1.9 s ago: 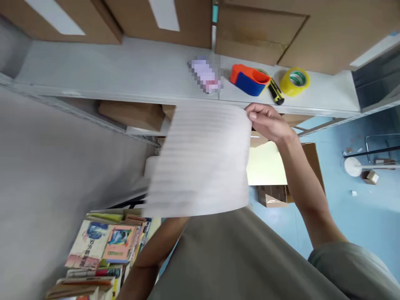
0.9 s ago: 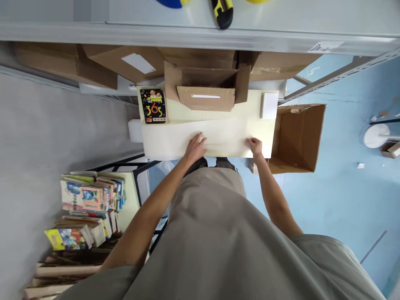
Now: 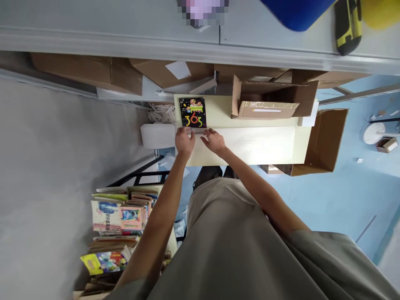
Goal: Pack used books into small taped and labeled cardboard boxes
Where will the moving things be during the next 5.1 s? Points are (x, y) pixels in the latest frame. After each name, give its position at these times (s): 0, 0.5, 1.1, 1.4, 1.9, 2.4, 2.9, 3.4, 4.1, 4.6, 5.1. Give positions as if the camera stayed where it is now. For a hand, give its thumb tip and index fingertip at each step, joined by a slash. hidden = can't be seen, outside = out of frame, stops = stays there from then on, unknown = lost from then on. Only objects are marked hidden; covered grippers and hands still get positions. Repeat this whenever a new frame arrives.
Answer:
white foam wrapping sheet: (238, 145) (235, 144) (238, 141) (246, 144) (246, 144) (255, 148) (250, 150) (244, 150) (238, 147) (242, 145) (233, 143)
black 365 book: (193, 115) (198, 116) (209, 119) (259, 149) (268, 139) (258, 142) (258, 141) (256, 142) (257, 141) (260, 142) (256, 143)
right hand: (204, 137)/(204, 135) (201, 130)/(202, 130) (239, 155)/(237, 143) (272, 139)/(257, 140) (275, 138)/(272, 141) (278, 137)/(280, 137) (279, 138)/(279, 138) (261, 142)/(260, 142) (266, 138)/(266, 137) (263, 136)/(269, 143) (262, 142)/(254, 140)

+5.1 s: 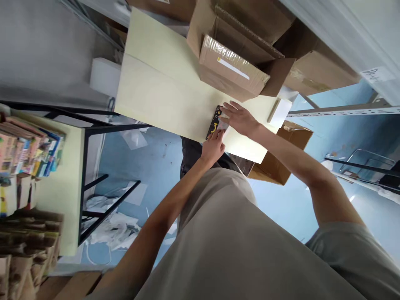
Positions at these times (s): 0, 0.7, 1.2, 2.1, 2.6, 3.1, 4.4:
white foam wrapping sheet: (184, 102) (201, 116) stops
black 365 book: (219, 124) (201, 118) stops
yellow and black utility knife: outside outside outside outside (290, 49) (211, 130) (192, 111)
left hand: (220, 144)/(225, 130) (190, 131)/(189, 128) (187, 131)/(183, 124) outside (187, 114)/(194, 109) (187, 118)/(196, 105) (181, 105)/(193, 102)
right hand: (225, 124)/(218, 120) (203, 107)/(201, 97) (203, 104)/(201, 97) outside (286, 57)/(296, 40) (207, 135)/(210, 129) (189, 116)/(193, 113)

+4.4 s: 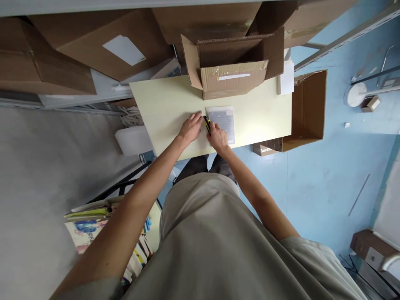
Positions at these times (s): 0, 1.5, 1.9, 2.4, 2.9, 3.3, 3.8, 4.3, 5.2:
white foam wrapping sheet: (221, 125) (221, 125) (221, 125) (221, 126) (220, 128) (227, 126) (208, 122) (200, 119) (218, 126)
black 365 book: (221, 126) (221, 126) (221, 126) (220, 126) (220, 128) (227, 126) (210, 122) (203, 118) (214, 129)
yellow and black utility knife: (209, 126) outside outside outside stops
left hand: (198, 127)/(204, 118) (277, 50)/(289, 30) (242, 91)/(246, 81) (210, 135)/(207, 130) (210, 133)/(212, 130) (202, 137)/(201, 126) (178, 132)/(198, 124) (204, 128)/(199, 126) (203, 134)/(186, 123)
right hand: (210, 132)/(210, 126) outside outside (233, 131)/(234, 129) (221, 125)/(230, 126) (227, 123)/(235, 122) (224, 126)/(217, 108) (216, 133)/(207, 104) (242, 111)/(229, 126)

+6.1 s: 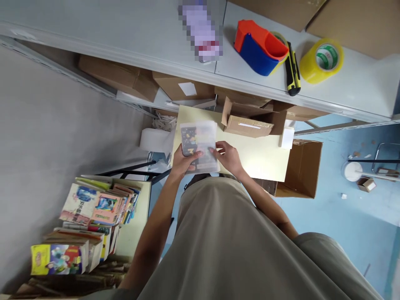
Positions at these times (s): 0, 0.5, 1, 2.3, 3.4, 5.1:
white foam wrapping sheet: (199, 147) (188, 129) (190, 129) (190, 127) (190, 127) (192, 131)
black 365 book: (198, 148) (187, 130) (190, 129) (189, 128) (189, 128) (191, 131)
small cardboard box with white label: (249, 119) (249, 119) (249, 119) (247, 149) (239, 147) (241, 147)
right hand: (209, 149)/(213, 147) (197, 134)/(198, 131) (206, 138)/(206, 137) (277, 158)/(275, 150) (256, 139)/(253, 134) (204, 134)/(201, 136)

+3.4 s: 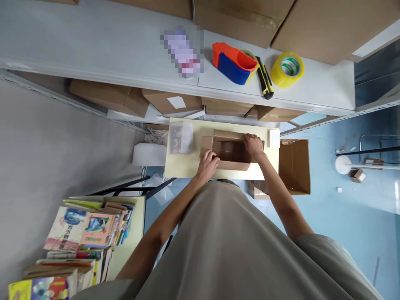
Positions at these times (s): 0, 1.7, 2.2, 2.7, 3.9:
white foam wrapping sheet: (181, 137) (184, 141) (168, 135) (228, 127) (228, 151)
black 365 book: (181, 137) (183, 141) (167, 136) (227, 128) (228, 152)
left hand: (216, 164)/(221, 162) (183, 145)/(175, 141) (169, 140)/(167, 140) (223, 138)/(207, 114) (221, 152)/(223, 149)
right hand: (246, 141)/(242, 138) (196, 142)/(193, 144) (177, 136)/(177, 131) (234, 137)/(233, 141) (237, 151)/(232, 146)

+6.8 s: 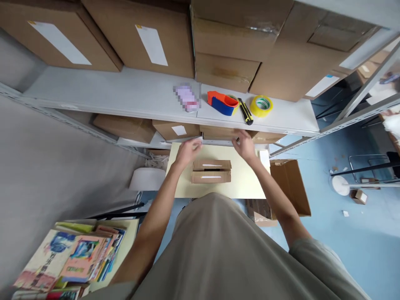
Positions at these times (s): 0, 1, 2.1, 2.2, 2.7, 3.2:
orange and blue tape dispenser: (223, 103) (198, 168) (193, 182) (206, 178) (201, 169) (201, 171)
left hand: (202, 146)/(202, 143) (194, 181)/(194, 181) (183, 175)/(184, 179) (181, 173)/(183, 177) (197, 170)/(197, 175) (199, 174)/(197, 172)
right hand: (231, 138)/(229, 133) (191, 177)/(200, 173) (190, 185)/(203, 184) (197, 182)/(213, 180) (193, 172)/(208, 170) (193, 174)/(207, 172)

